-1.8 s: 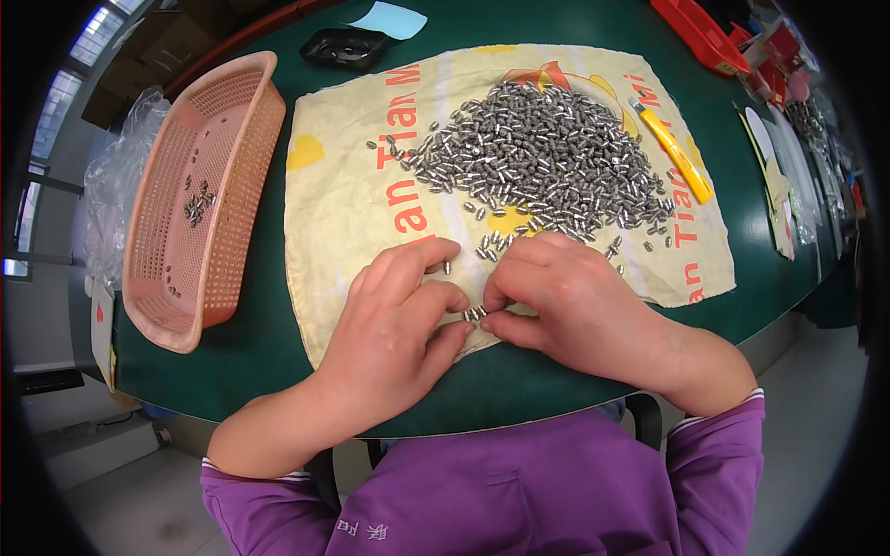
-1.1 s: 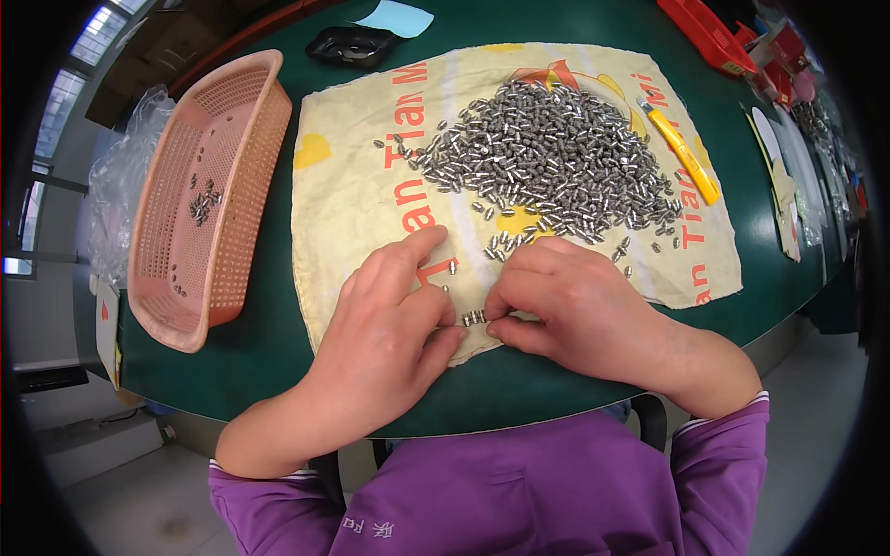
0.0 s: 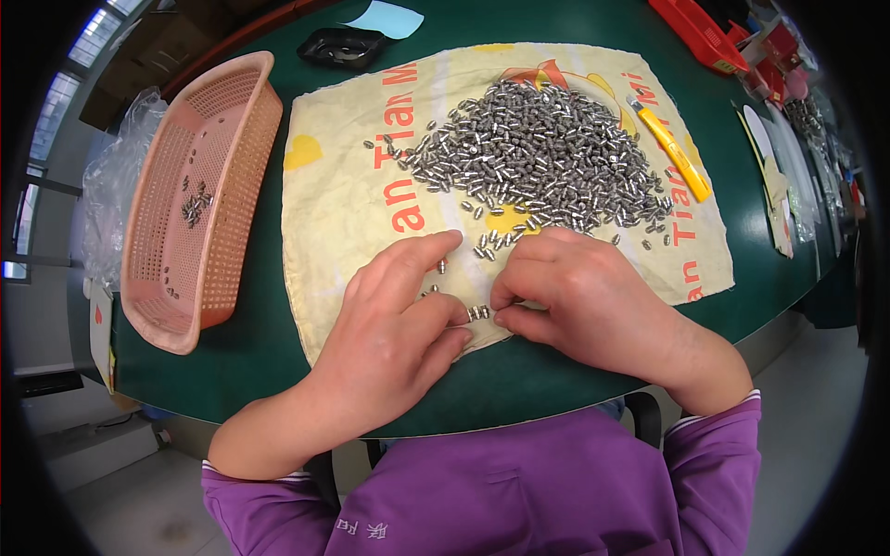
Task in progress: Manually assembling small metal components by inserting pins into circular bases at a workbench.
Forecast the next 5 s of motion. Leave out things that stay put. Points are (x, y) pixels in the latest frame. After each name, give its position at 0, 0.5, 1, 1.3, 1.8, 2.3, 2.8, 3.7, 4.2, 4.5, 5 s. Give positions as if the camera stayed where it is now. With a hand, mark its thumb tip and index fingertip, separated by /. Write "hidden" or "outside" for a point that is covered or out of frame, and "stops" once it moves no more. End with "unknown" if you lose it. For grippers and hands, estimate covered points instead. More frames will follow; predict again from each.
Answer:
small bunch of metal pellets: (478, 313) (481, 312) (473, 309) (477, 321) (479, 321) (453, 295) (419, 261) hidden hidden hidden hidden
small bunch of metal pellets: hidden hidden hidden hidden hidden hidden (433, 283) (433, 283) (449, 288) (453, 296) (447, 302)
left hand: (452, 338)/(451, 316) (455, 333)/(449, 310) (448, 322)/(452, 303) (453, 332)/(454, 315) (454, 334)/(459, 303) (460, 337)/(493, 314) (405, 254)/(419, 242) (217, 239)/(208, 203) (442, 300)/(449, 235) (445, 308)/(457, 241) (428, 303)/(454, 238)
right hand: (514, 314)/(518, 305) (514, 313)/(516, 300) (493, 317)/(497, 300) (494, 327)/(498, 310) (502, 330)/(499, 309) (502, 258)/(485, 240) (503, 253)/(492, 238) (498, 238)/(484, 223) (477, 278)/(467, 268) (494, 299)/(497, 288) (493, 305)/(474, 296)

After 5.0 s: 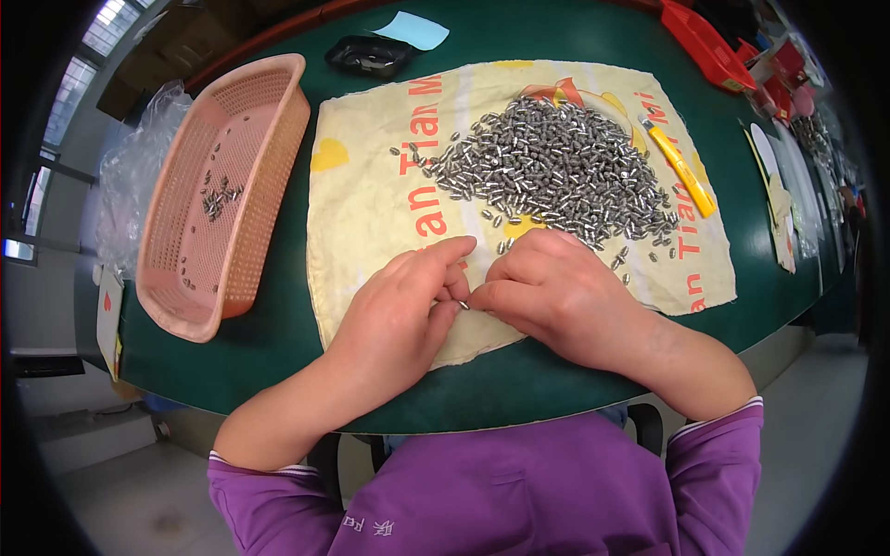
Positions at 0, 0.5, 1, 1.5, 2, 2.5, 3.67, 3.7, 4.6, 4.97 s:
left hand: (444, 306)/(472, 244) (453, 317)/(467, 237) (457, 333)/(471, 242) (456, 324)/(473, 238) (463, 334)/(474, 244) (433, 333)/(430, 311) (444, 333)/(445, 321) (445, 332)/(445, 319) (467, 333)/(459, 304) (462, 312)/(458, 292)
right hand: (507, 310)/(490, 300) (495, 312)/(474, 295) (493, 318)/(494, 298) (499, 325)/(512, 310) (500, 323)/(505, 310) (508, 313)/(508, 309) (508, 313)/(513, 307) (508, 312)/(513, 306) (508, 303)/(514, 299) (536, 248)/(539, 244)

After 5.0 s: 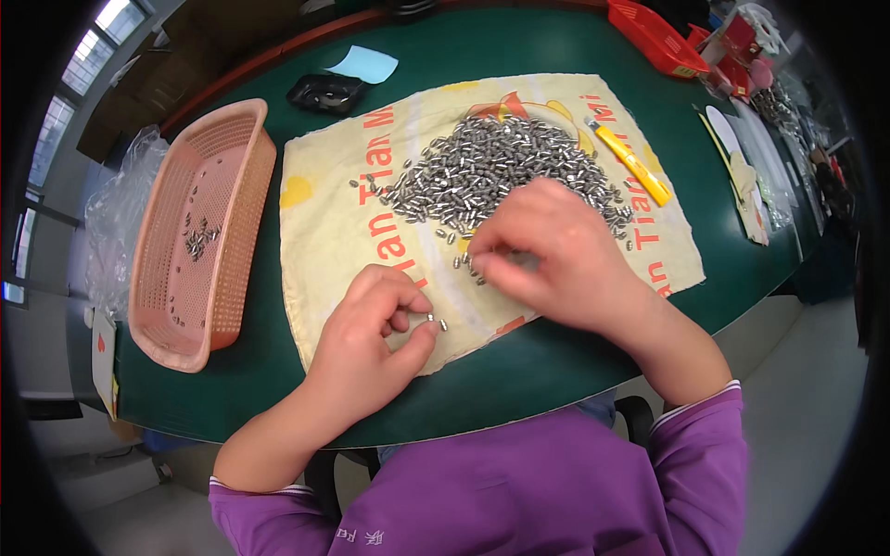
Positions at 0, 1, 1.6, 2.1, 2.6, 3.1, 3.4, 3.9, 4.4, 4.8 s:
yellow utility knife: (631, 161) (454, 253) (451, 287) (464, 267) (452, 291) (605, 124) (606, 142) (624, 183) stops
small metal pellet: (430, 317) (410, 271) (412, 284) (412, 285) (412, 289) (398, 283) (399, 315) (429, 332) (430, 330) hidden
left hand: (428, 326)/(421, 308) (403, 282)/(401, 257) (408, 295)/(392, 247) (410, 296)/(390, 244) (411, 298)/(390, 246) (394, 294)/(391, 268) (397, 321)/(392, 307) (427, 346)/(418, 329) (425, 344)/(417, 323) (431, 352)/(418, 335)
right hand: (488, 259)/(490, 254) (464, 254)/(434, 227) (462, 297)/(419, 274) (474, 272)/(427, 247) (463, 300)/(418, 276) (594, 128)/(586, 104) (611, 142)/(616, 132) (481, 291)/(482, 281) (460, 326)/(463, 314) (457, 341)/(456, 325)

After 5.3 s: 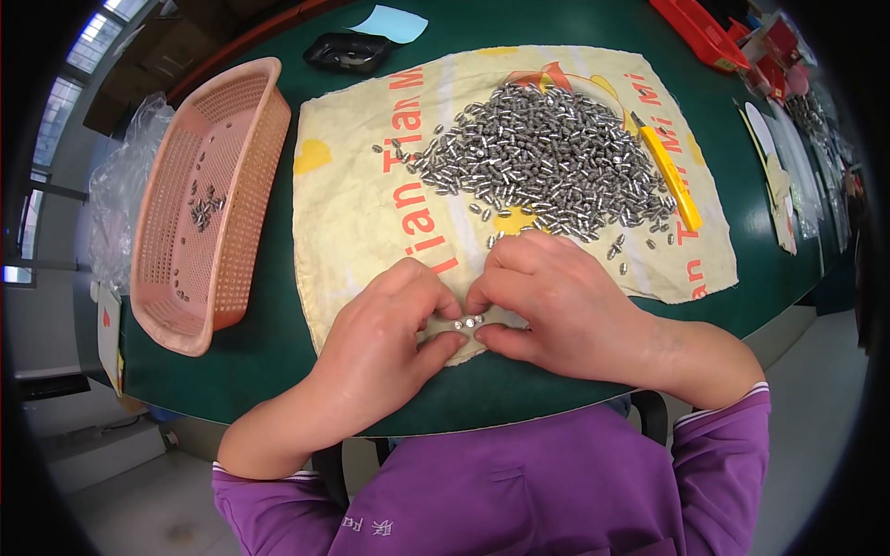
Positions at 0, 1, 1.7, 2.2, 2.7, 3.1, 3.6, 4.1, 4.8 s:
small bunch of metal pellets: (469, 322) (417, 250) (409, 248) hidden hidden hidden hidden hidden hidden
small bunch of metal pellets: hidden hidden hidden hidden (499, 246) (489, 254) (463, 279) (463, 290) (470, 305)
left hand: (452, 340)/(444, 315) (385, 226)/(416, 229) (386, 226)/(403, 231) (173, 198)/(167, 183) (458, 242)/(466, 201) (462, 272)/(488, 222) (448, 290)/(461, 262) (441, 303)/(439, 284) (452, 318)/(447, 300)
right hand: (494, 330)/(490, 309) (515, 256)/(510, 235) (511, 260)/(504, 242) (528, 208)/(516, 194) (532, 226)/(530, 220) (514, 266)/(504, 241) (508, 278)/(495, 263) (493, 300)/(484, 289) (496, 308)/(495, 293)

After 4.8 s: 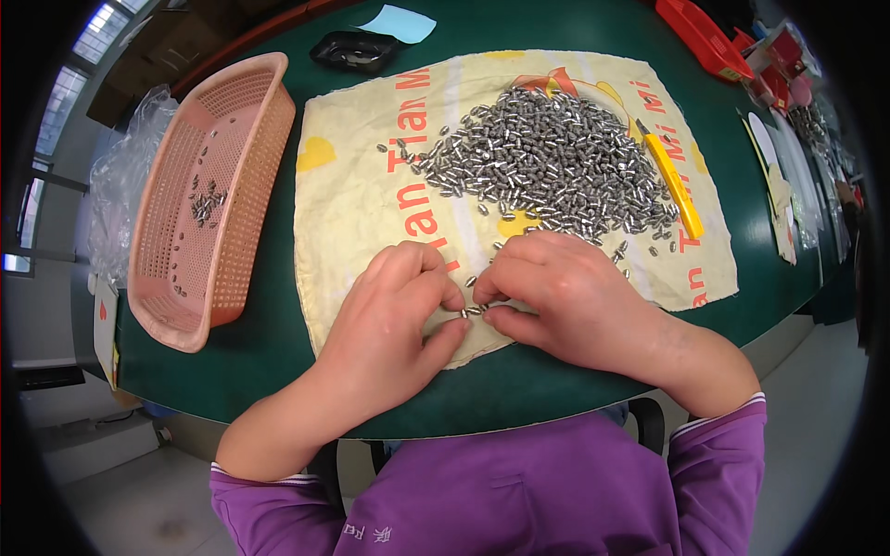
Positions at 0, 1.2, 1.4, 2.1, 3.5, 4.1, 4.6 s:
left hand: (454, 323)/(449, 304) (453, 325)/(447, 309) (452, 325)/(446, 309) (467, 333)/(476, 259) (461, 331)/(472, 234) (461, 330)/(470, 234) (453, 336)/(460, 232)
right hand: (498, 314)/(498, 298) (511, 307)/(495, 300) (511, 304)/(488, 291) (517, 310)/(527, 297) (508, 309)/(513, 295) (507, 312)/(516, 301) (500, 319)/(503, 307)

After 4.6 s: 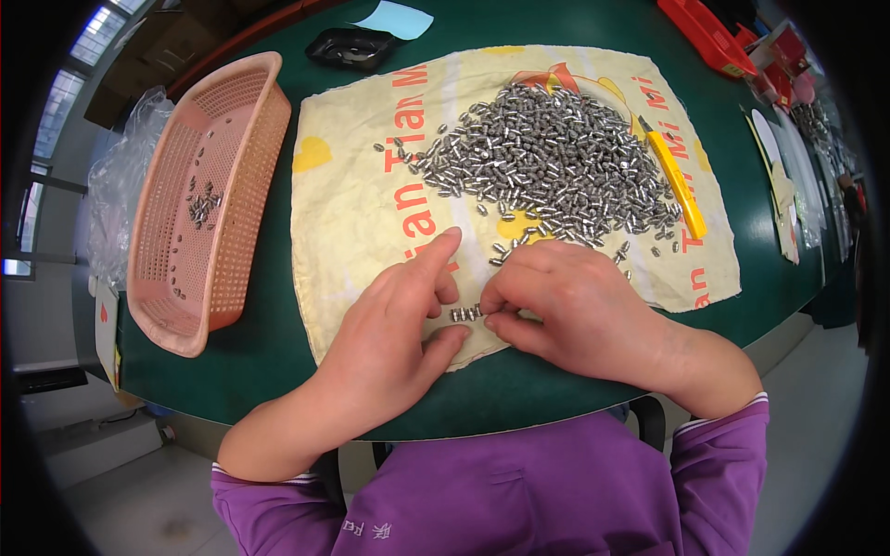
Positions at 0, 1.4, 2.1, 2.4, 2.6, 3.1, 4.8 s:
yellow utility knife: (676, 178) (676, 178) (676, 178) (676, 178) (676, 178) (680, 196) (544, 289)
small metal pellet: (453, 316) (459, 314) (457, 313) (455, 311) (458, 295) (435, 253) (451, 280)
left hand: (453, 337)/(458, 232) (460, 337)/(462, 227) (476, 326)/(472, 287) (473, 317)/(470, 295) (456, 307)/(449, 286) (426, 264)/(425, 239) (444, 290)/(425, 224)
right hand: (500, 320)/(502, 308) (507, 311)/(514, 301) (518, 276)/(522, 269) (519, 262)/(524, 250) (581, 176)/(584, 165) (654, 146)/(661, 137) (498, 294)/(465, 266)

